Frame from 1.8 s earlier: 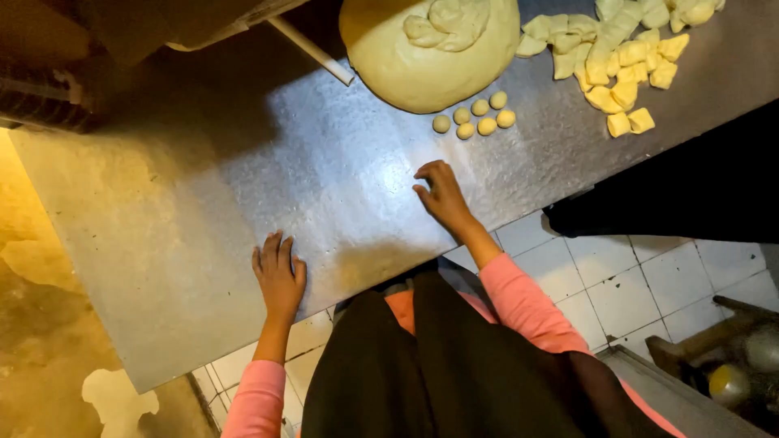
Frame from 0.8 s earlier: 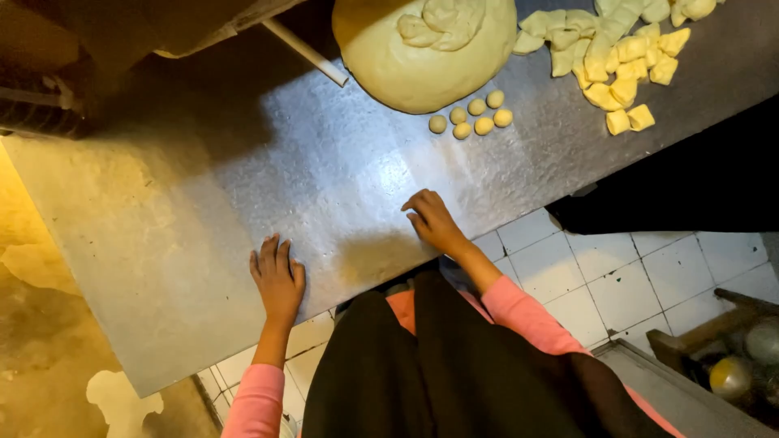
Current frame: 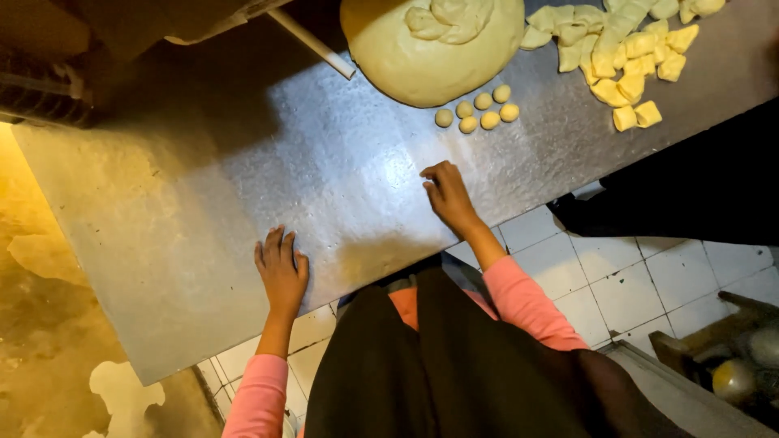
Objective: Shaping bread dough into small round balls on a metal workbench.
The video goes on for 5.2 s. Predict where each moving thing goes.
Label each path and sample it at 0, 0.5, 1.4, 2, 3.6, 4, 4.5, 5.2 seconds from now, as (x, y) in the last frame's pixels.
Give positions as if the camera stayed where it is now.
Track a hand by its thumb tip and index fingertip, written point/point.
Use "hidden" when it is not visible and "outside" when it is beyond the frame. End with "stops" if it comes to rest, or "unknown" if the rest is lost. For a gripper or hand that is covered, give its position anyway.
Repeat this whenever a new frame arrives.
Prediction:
small dough ball: hidden hidden (459, 142) (454, 128) (476, 131) stops
right hand: (427, 186)/(423, 178) (422, 199)/(417, 190) (451, 147)/(458, 127) (448, 138)/(455, 116) (424, 314)/(425, 310) (442, 335)/(442, 329) (526, 339)/(523, 332) (500, 126)/(505, 103)

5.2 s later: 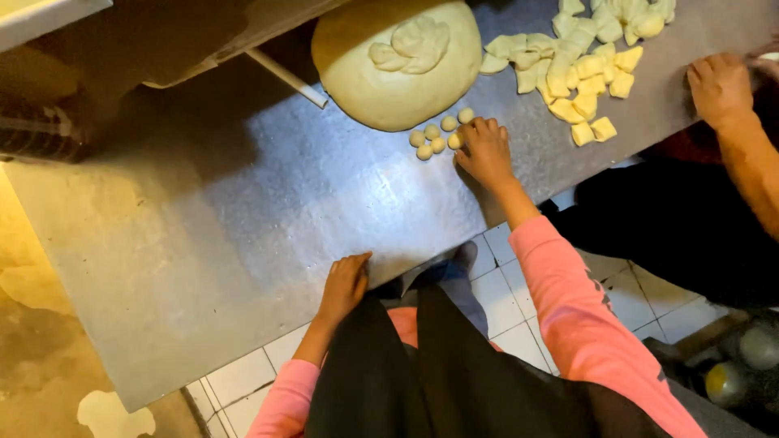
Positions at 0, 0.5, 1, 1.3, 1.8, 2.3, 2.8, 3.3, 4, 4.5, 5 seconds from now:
small dough ball: (465, 116) (465, 116) (450, 139) (446, 141) (469, 132) (471, 127) (461, 128) stops
small piece of dough: (493, 63) (493, 63) (493, 63) (493, 63) (493, 63) (493, 63) (493, 63) (515, 80) (408, 213) hidden hidden
left hand: (365, 278)/(371, 255) (363, 284)/(364, 262) (364, 281)/(364, 260) (364, 280)/(365, 260) (363, 278)/(364, 258) (363, 278)/(364, 258) (364, 280)/(364, 259) (363, 278)/(366, 262) (302, 263)/(298, 245) stops
right hand: (460, 157)/(462, 136) (452, 171)/(453, 153) (452, 147)/(452, 142) (452, 149)/(446, 136) (471, 149)/(469, 125) (471, 144)/(470, 127) (492, 118)/(496, 96) (517, 87)/(518, 83) (386, 237)/(381, 228) (383, 244)/(378, 233) (393, 228)/(390, 216)

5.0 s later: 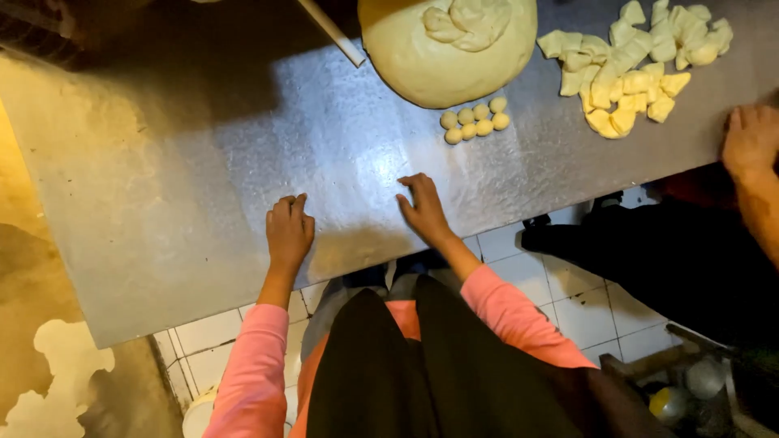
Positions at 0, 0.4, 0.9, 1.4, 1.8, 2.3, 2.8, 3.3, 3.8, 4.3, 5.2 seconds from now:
left hand: (304, 216)/(303, 196) (410, 105)/(416, 41) outside (303, 165)/(296, 135) (301, 191)/(297, 164) stops
right hand: (406, 197)/(405, 185) (414, 217)/(407, 208) (411, 249)/(410, 241) (434, 194)/(428, 186) (426, 186)/(422, 178) (435, 203)/(425, 198) (428, 210)/(422, 205) (425, 210)/(419, 204) (426, 213)/(418, 204) (440, 203)/(436, 190) (440, 205)/(433, 196)

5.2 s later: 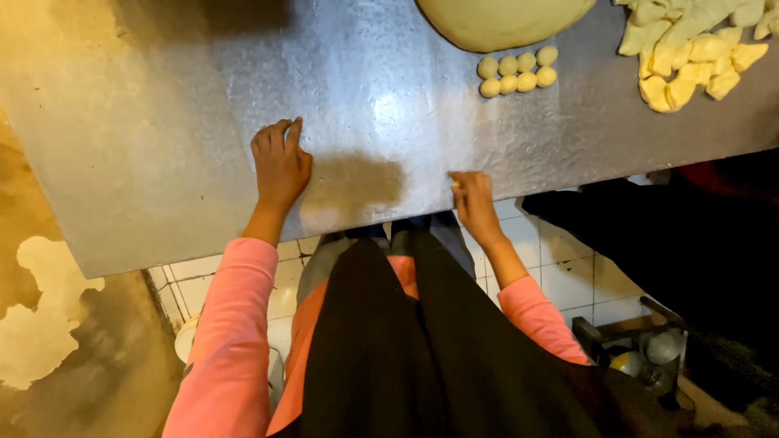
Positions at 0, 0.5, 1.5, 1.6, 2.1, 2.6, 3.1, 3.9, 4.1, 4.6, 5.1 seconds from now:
small piece of dough: hidden hidden hidden hidden hidden hidden (428, 142) (469, 161) (570, 78) (571, 58) (571, 58)
right hand: (450, 184)/(444, 173) (453, 183)/(448, 170) (461, 169)/(453, 157) (456, 154)/(451, 140) (448, 152)/(445, 135) (437, 146)/(438, 131) (423, 158)/(428, 137) (471, 164)/(475, 150) (558, 87)/(576, 66) (584, 56)/(597, 24) outside

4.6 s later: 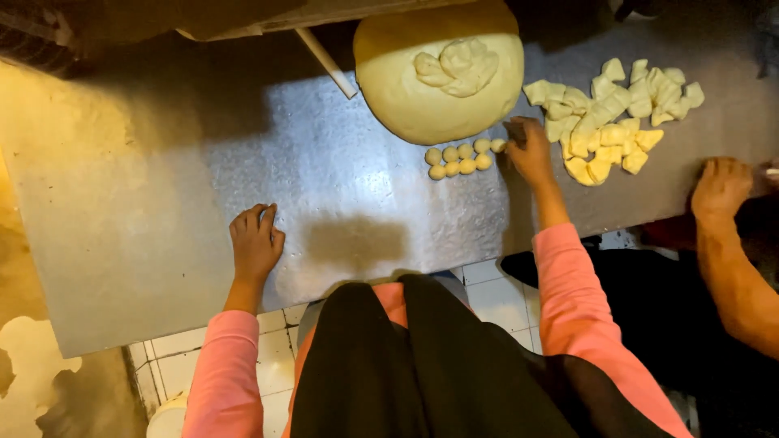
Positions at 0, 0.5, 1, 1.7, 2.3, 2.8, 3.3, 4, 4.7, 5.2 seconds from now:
small piece of dough: (536, 91) (537, 80) (420, 212) (416, 243) hidden hidden hidden hidden hidden (407, 252)
right hand: (511, 139)/(515, 115) (541, 82)/(544, 77) (442, 218)/(441, 205) (411, 243)/(408, 235) (401, 224)/(397, 219) (408, 228)/(402, 221) (405, 223)/(402, 214) (381, 242)/(376, 232) (408, 244)/(404, 232) (390, 262)/(408, 231)

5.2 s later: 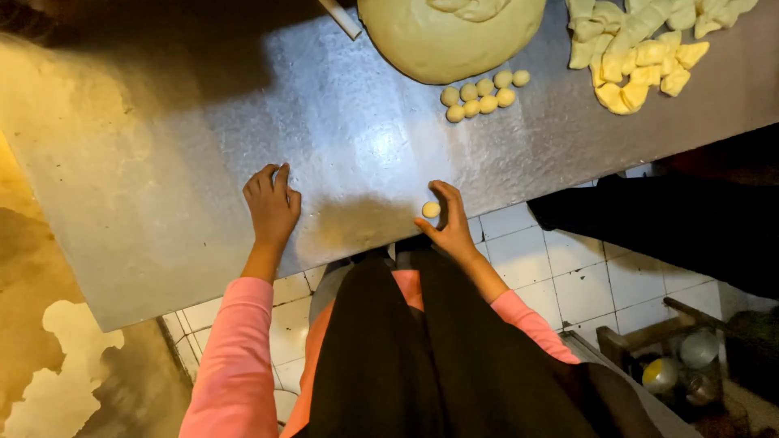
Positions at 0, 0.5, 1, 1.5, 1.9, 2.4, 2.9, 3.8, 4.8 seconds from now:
small piece of dough: (431, 209) (446, 195) (483, 159) (481, 156) (480, 153) hidden hidden hidden hidden
right hand: (413, 221)/(430, 186) (444, 200)/(444, 183) (483, 169)/(488, 160) (477, 167)/(480, 159) (462, 150)/(472, 138) (443, 158)/(448, 147) (451, 162)/(453, 154) (462, 188)/(459, 179) (441, 192)/(441, 181)

